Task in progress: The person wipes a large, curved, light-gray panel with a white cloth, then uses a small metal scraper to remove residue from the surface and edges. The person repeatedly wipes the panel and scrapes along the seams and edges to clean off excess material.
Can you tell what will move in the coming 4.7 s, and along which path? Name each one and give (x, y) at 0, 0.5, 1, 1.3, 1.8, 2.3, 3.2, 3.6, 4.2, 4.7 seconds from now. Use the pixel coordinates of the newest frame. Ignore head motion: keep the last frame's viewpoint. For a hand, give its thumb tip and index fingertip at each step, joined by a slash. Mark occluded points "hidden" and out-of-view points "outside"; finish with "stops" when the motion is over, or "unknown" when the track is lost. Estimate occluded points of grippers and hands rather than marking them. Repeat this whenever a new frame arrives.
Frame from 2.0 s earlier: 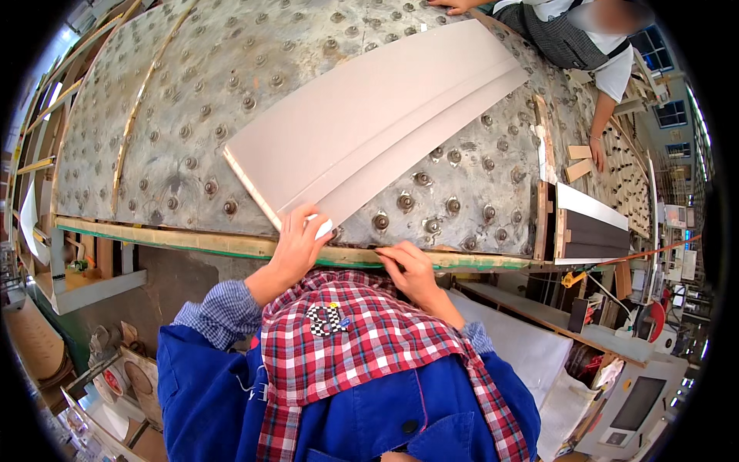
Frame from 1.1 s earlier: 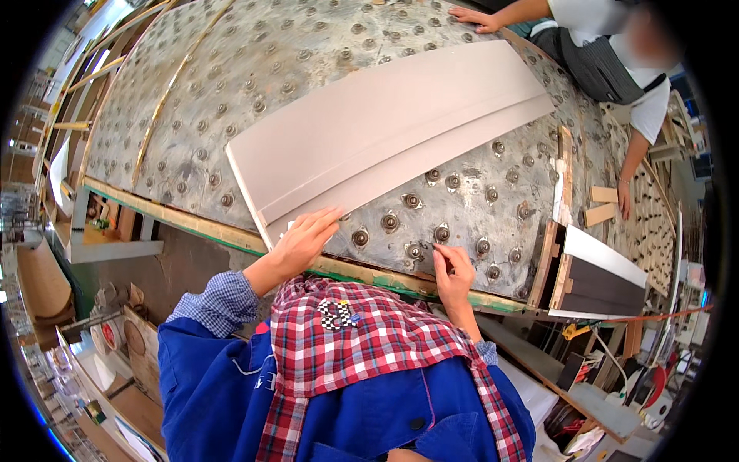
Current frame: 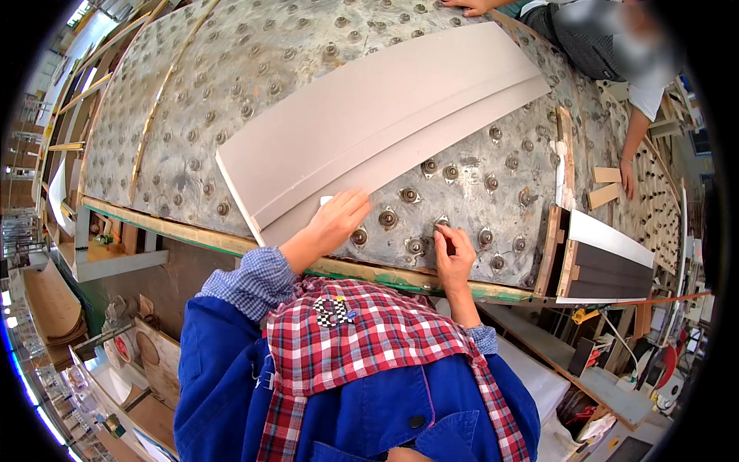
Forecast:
white cloth: (327, 201) (323, 203) (344, 190) (349, 188) (259, 251) (273, 241) (292, 214) (340, 179) (270, 240) (305, 197)
left hand: (355, 216)/(368, 206) (354, 216)/(365, 203) (372, 206)/(383, 190) (374, 205)/(384, 192) (291, 263)/(296, 247) (305, 255)/(312, 241) (349, 210)/(354, 184) (394, 181)/(403, 152) (272, 251)/(282, 233) (353, 202)/(366, 195)

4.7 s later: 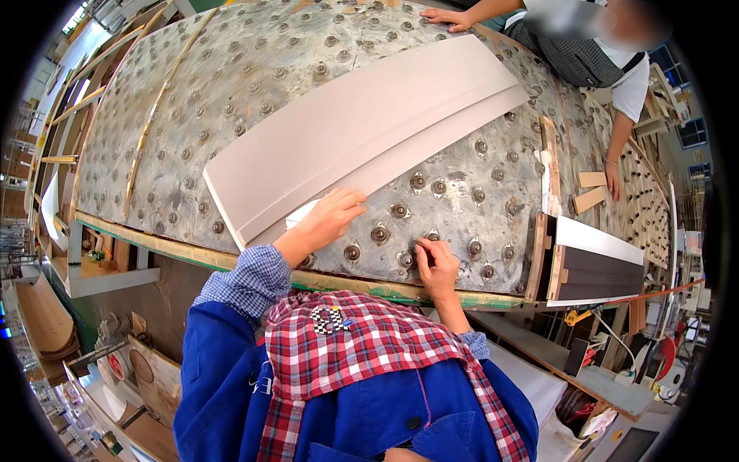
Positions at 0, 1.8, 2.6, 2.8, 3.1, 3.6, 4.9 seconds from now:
large light-gray panel: (360, 132) (378, 122) (341, 193) (328, 210) (322, 208) (338, 208) (347, 201)
white cloth: (300, 215) (367, 166) (286, 253) (272, 267) (295, 239) (337, 197) (344, 200)
small metal scraper: (418, 243) (415, 242) (492, 235) (476, 217) (474, 170) (485, 146) hidden
left hand: (347, 219)/(359, 212) (399, 167)/(393, 140) (309, 269)/(308, 235) (294, 274)/(293, 245) (303, 213)/(303, 201) (342, 168)/(340, 155) (345, 171)/(342, 168)
right hand: (421, 247)/(422, 241) (416, 246)/(418, 240) (497, 223)/(502, 215) (485, 204)/(477, 198) (475, 169)/(473, 160) (492, 157)/(490, 149) (441, 167)/(441, 158)

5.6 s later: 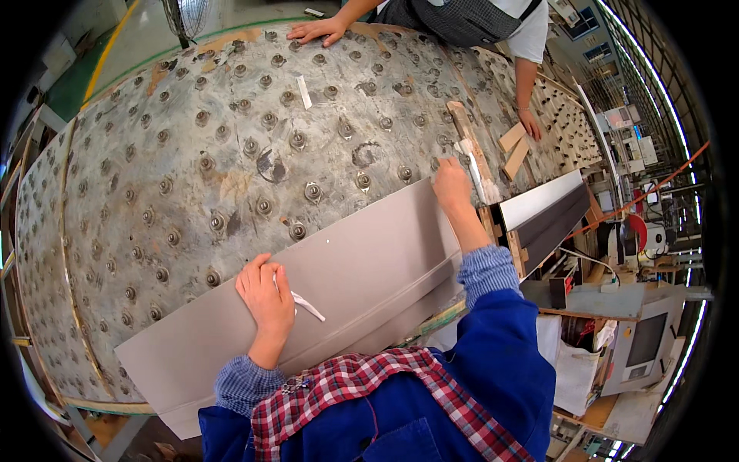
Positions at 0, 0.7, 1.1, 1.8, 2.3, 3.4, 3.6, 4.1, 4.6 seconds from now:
large light-gray panel: (300, 298) (303, 297) (299, 295) (300, 292) (301, 293) (296, 296) (296, 296) (305, 278) (312, 281)
white cloth: (293, 297) (295, 298) (294, 296) (291, 294) (291, 294) (264, 298) (186, 334) (167, 360) (178, 368)
small metal scraper: (439, 163) (440, 163) (440, 163) (400, 170) (402, 171) (411, 206) (408, 205) (392, 155) hidden
left hand: (281, 270)/(276, 267) (278, 270)/(274, 266) (278, 268)/(274, 266) (275, 267)/(272, 265) (276, 267)/(272, 265) (242, 273)/(236, 261) (169, 318)/(154, 309) (155, 352)/(138, 358) (170, 357)/(152, 364)
right hand: (436, 173)/(432, 165) (303, 247)/(297, 233) (444, 171)/(442, 163) (413, 181)/(408, 175) (418, 181)/(414, 174) (413, 211)/(414, 199) (414, 211)/(413, 201) (395, 161)/(395, 151) (347, 175)/(339, 169)

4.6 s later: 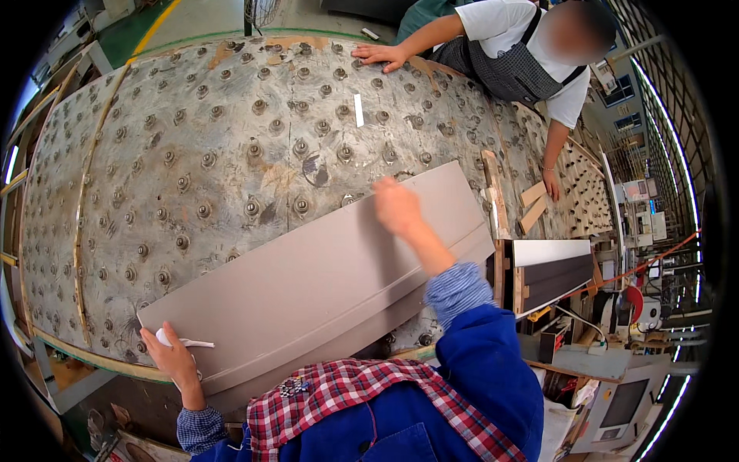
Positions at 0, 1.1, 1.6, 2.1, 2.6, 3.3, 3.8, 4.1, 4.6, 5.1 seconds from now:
large light-gray panel: (326, 289) (323, 285) (323, 286) (316, 288) (300, 292) (290, 294) (284, 295) stops
white cloth: (169, 338) (177, 338) (176, 341) (175, 341) (178, 349) (174, 341) (180, 343) (183, 337) stops
small metal scraper: hidden (239, 250) (369, 185) hidden hidden hidden (297, 193) (284, 198) (262, 207) (241, 217)
left hand: (165, 326)/(143, 327) (173, 325)/(147, 324) (172, 327)/(146, 326) (169, 330)/(147, 322) (173, 334)/(151, 320) (173, 329)/(153, 314) (180, 331)/(157, 318) (184, 328)/(160, 315) stops
right hand: (382, 198)/(376, 192) (250, 251)/(246, 242) (370, 195)/(369, 185) (291, 217)/(287, 211) (229, 258)/(227, 250) (256, 241)/(257, 229) (291, 202)/(293, 197) (189, 274)/(190, 267) (229, 247)/(232, 242) (234, 228)/(237, 218)

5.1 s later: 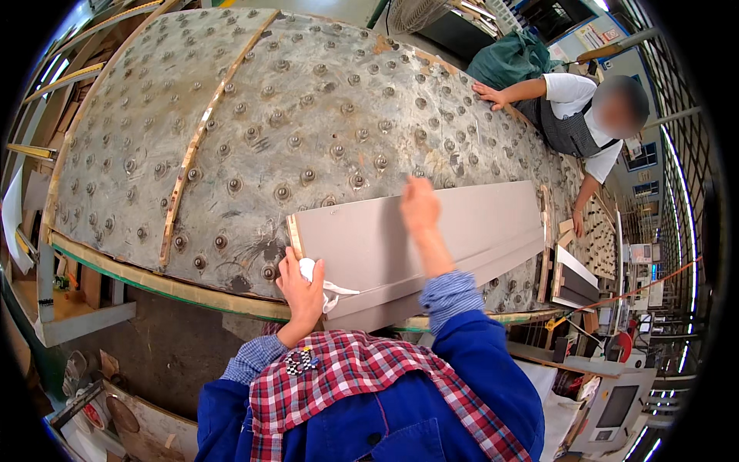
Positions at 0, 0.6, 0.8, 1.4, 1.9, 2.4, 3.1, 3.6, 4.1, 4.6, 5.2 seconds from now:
large light-gray panel: (425, 247) (422, 242) (423, 243) (428, 243) (432, 243) (426, 245) (425, 232) (378, 240) stops
white cloth: (312, 274) (310, 270) (317, 270) (317, 267) (314, 267) (311, 266) (304, 258) (362, 203) (179, 194) (233, 232) (252, 226)
small metal scraper: (409, 179) (385, 183) (377, 185) (321, 204) (270, 224) (375, 214) (473, 208) (434, 226) (433, 228) stops
left hand: (320, 263)/(287, 247) (321, 266)/(292, 246) (325, 263)/(294, 246) (330, 262)/(304, 245) (328, 268)/(311, 251) (321, 258)/(293, 242) (302, 239)/(284, 228) (407, 195)/(397, 176) (192, 192)/(185, 193) (272, 226)/(263, 205) (285, 224)/(265, 199)
right hand: (401, 186)/(401, 180) (313, 210)/(313, 203) (368, 196)/(369, 193) (315, 217)/(312, 205) (282, 231)/(279, 220) (398, 190)/(399, 188) (474, 212)/(474, 208) (437, 227)/(437, 220) (437, 233)/(437, 225) (432, 234)/(434, 226) (431, 236)/(433, 227)

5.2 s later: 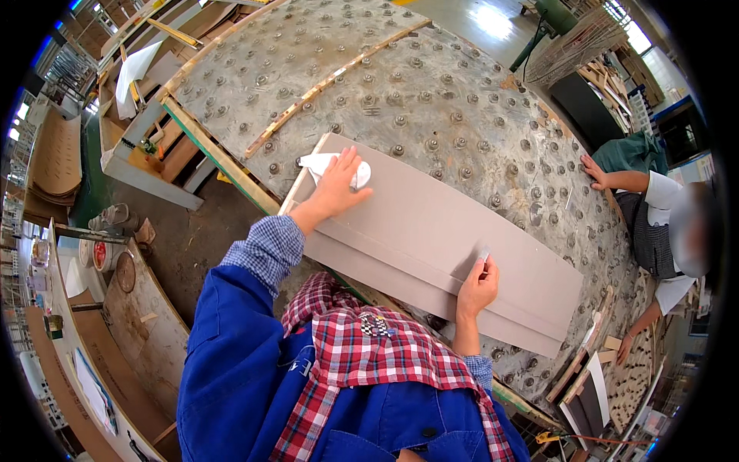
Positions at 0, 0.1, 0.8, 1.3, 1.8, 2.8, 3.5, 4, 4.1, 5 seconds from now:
large light-gray panel: (430, 243) (430, 243) (430, 241) (444, 263) (418, 237) (378, 208) (343, 195) (343, 195) (343, 195) (323, 182)
white cloth: (333, 169) (324, 157) (321, 156) (354, 231) (319, 155) (441, 243) (278, 166) (276, 180) (280, 177) (275, 191)
small metal scraper: (483, 258) (482, 257) (493, 260) (581, 320) (535, 315) (513, 317) (539, 262) (343, 136) (309, 129) (247, 126)
left hand: (360, 182)/(355, 154) (357, 177)/(350, 149) (337, 175)/(339, 152) (366, 260)/(378, 243) (342, 184)/(346, 159) (432, 282)/(448, 272) (295, 182)/(299, 170) (292, 188)/(289, 175) (298, 183)/(296, 167) (305, 189)/(307, 177)
right hand: (481, 261)/(487, 256) (481, 260)/(486, 255) (494, 269)/(495, 263) (578, 318)/(580, 318) (536, 317)/(537, 315) (524, 316)/(528, 314) (542, 260)/(549, 255) (355, 140)/(351, 130) (320, 132)/(318, 126) (256, 123)/(252, 123)

